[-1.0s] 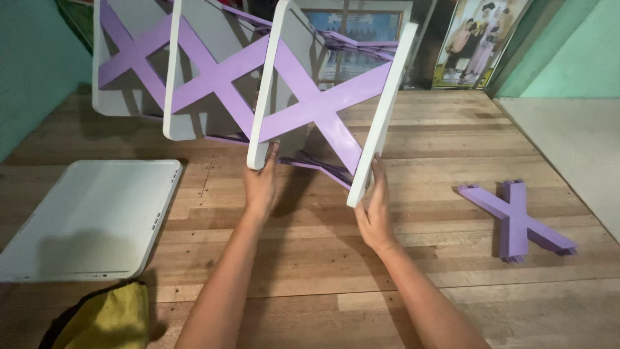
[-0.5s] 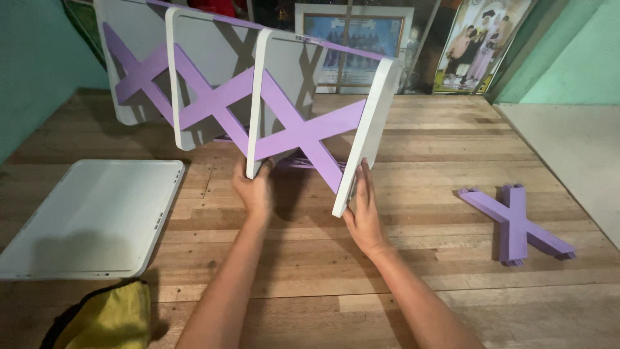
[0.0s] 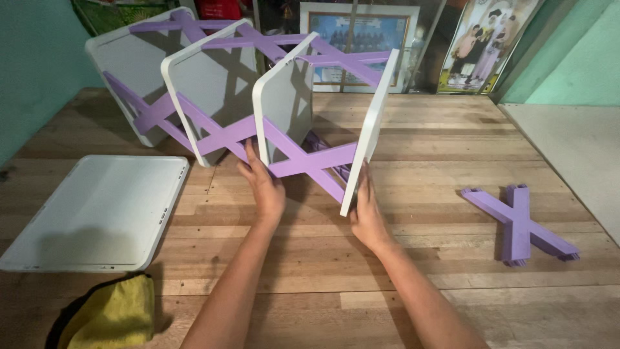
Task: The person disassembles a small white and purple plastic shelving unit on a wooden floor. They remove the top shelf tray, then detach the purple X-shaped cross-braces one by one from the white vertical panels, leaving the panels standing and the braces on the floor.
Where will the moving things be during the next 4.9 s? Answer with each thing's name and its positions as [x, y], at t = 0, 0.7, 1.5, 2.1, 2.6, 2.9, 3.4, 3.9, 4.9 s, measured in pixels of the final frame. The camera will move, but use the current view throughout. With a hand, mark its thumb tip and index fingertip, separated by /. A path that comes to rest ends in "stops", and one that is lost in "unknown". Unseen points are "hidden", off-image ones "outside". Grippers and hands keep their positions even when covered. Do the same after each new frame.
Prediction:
left hand: [272, 179]/[244, 138] [318, 192]/[316, 175] [347, 201]/[346, 189] [352, 205]/[351, 194] [345, 184]/[342, 175] [356, 164]/[342, 135] [364, 162]/[358, 149] [369, 163]/[361, 145] [300, 105]/[282, 77]
right hand: [353, 209]/[365, 162] [334, 211]/[366, 164] [338, 203]/[366, 160] [337, 205]/[367, 161] [347, 204]/[374, 161] [345, 187]/[377, 150] [346, 176]/[372, 137] [351, 176]/[368, 144] [347, 190]/[376, 154]

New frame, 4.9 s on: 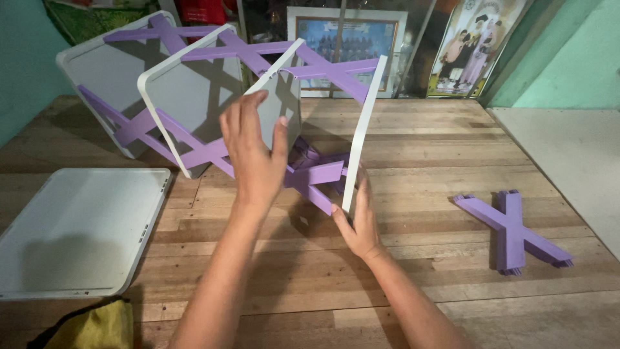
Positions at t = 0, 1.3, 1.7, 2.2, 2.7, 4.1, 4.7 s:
white and purple shelving unit: [237, 112] [259, 89] [248, 102] [245, 112] [246, 112] [243, 113] [247, 107]
left hand: [282, 118]/[263, 90] [260, 120]/[254, 112] [256, 156]/[250, 150] [263, 180]/[258, 167] [260, 181]/[255, 177] [342, 205]/[343, 190] [340, 185]/[331, 168]
right hand: [334, 204]/[363, 166] [338, 202]/[368, 164] [347, 214]/[366, 166] [330, 217]/[359, 168] [321, 217]/[357, 169] [337, 207]/[359, 170] [342, 207]/[368, 165]

